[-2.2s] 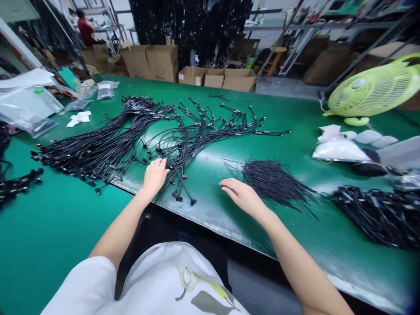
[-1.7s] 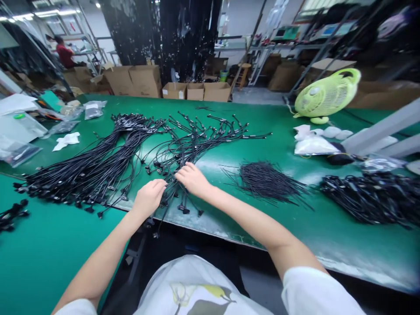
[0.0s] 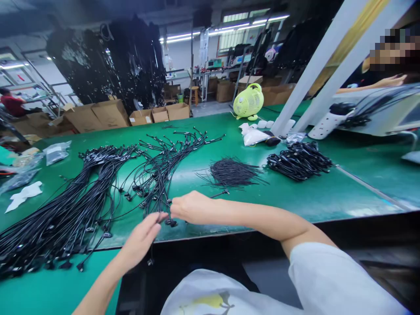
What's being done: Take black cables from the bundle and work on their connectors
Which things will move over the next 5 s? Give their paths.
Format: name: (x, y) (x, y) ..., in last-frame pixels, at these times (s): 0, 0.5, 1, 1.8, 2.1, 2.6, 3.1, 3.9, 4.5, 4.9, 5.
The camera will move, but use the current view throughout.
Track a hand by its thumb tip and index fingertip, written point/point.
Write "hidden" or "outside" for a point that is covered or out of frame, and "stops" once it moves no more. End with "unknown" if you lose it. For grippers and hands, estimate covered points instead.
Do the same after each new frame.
black cable with connectors: (164, 208) (156, 195) (190, 218) (190, 226) (196, 227) (207, 223) (218, 227) (226, 230) (206, 222) (211, 216) (209, 212)
black twist tie: hidden hidden hidden hidden hidden hidden hidden hidden (250, 168) (228, 201) (213, 222)
left hand: (157, 222)/(163, 214) (135, 201)/(140, 192) (185, 215)/(189, 227) (205, 247)/(204, 238) (207, 247)/(205, 248) (208, 227)/(215, 233) (215, 225)/(221, 237) (224, 227)/(228, 240) (212, 224)/(211, 232) (215, 218)/(215, 218) (212, 216)/(212, 213)
right hand: (174, 215)/(179, 212) (201, 218)/(200, 217) (192, 205)/(191, 208) (181, 231)/(184, 219) (189, 215)/(189, 212) (200, 202)/(199, 203) (212, 195)/(207, 203) (226, 201)/(223, 212) (249, 168)/(248, 169) (233, 201)/(231, 201) (218, 220)/(215, 222)

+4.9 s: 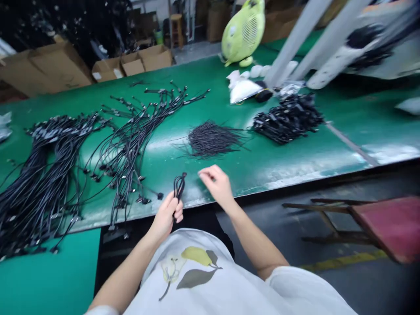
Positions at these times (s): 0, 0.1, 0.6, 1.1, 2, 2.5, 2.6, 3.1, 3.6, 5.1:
black cable with connectors: (178, 193) (176, 189) (165, 206) (153, 223) (163, 165) (170, 171) (171, 172) (178, 179) (170, 186) (188, 179)
black twist tie: (199, 174) (182, 197) hidden hidden hidden hidden hidden hidden hidden hidden
left hand: (180, 197)/(183, 194) (178, 194)/(181, 189) (166, 205)/(169, 213) (159, 209)/(161, 218) unknown
right hand: (205, 173)/(202, 174) (187, 195)/(184, 197) (166, 209)/(166, 208) (160, 213)/(162, 217) (160, 187)/(164, 188) (178, 181)/(180, 183) (174, 191)/(175, 192) (179, 187)/(179, 188) (175, 188)/(181, 199) (210, 175)/(202, 170)

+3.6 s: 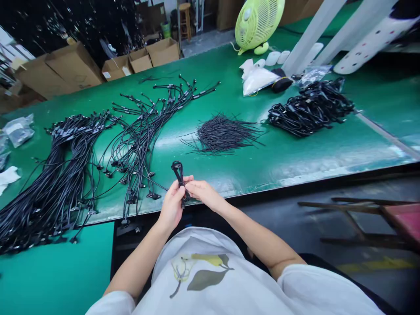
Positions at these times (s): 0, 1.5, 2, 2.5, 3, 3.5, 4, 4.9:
black cable with connectors: (180, 181) (200, 174) hidden hidden hidden hidden hidden hidden
black cable with connectors: hidden hidden hidden hidden (100, 144) (142, 193) (133, 190) (164, 199)
left hand: (184, 184)/(186, 177) (202, 183)/(202, 176) (155, 190)/(155, 180) (113, 180)/(117, 177) (57, 221)/(65, 224) (139, 202)/(150, 201) (101, 193)/(116, 186) (168, 203)/(173, 212)
right hand: (186, 183)/(192, 195) (223, 171)/(214, 166) unknown

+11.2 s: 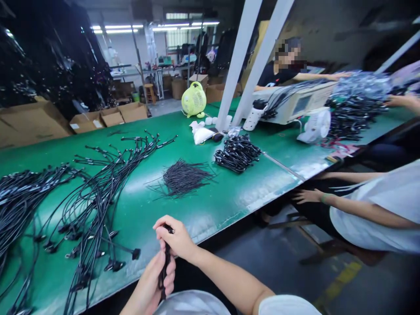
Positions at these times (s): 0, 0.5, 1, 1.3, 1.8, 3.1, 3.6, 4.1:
black cable with connectors: (166, 258) (176, 250) (163, 239) (209, 173) (242, 144) hidden hidden hidden
black cable with connectors: hidden hidden hidden hidden hidden (87, 212) (101, 183) (91, 156)
right hand: (155, 229)/(154, 228) (161, 229)/(166, 226) (160, 241)/(154, 235) (207, 177)/(206, 174) (237, 147)/(234, 145) (93, 222)/(85, 205) (110, 157)/(107, 155) (140, 112)/(148, 109)

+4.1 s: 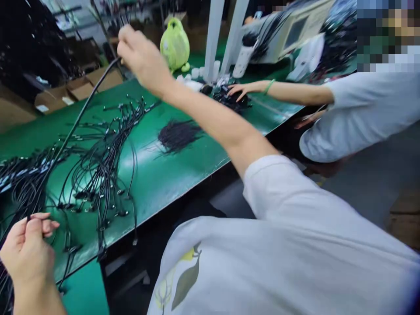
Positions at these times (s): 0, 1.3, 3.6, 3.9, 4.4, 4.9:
black cable with connectors: (82, 114) (128, 203) (166, 211) (166, 209) (168, 214) (170, 211)
left hand: (46, 218)/(46, 221) (121, 204)/(129, 195) (172, 221)/(179, 223) (164, 213)/(175, 222) (170, 213)/(173, 221) (171, 212)/(174, 219)
right hand: (119, 56)/(127, 55) (160, 206)/(170, 203) (145, 208)/(144, 206) (148, 191)/(149, 196) (172, 216)/(173, 210) (175, 215)/(176, 209)

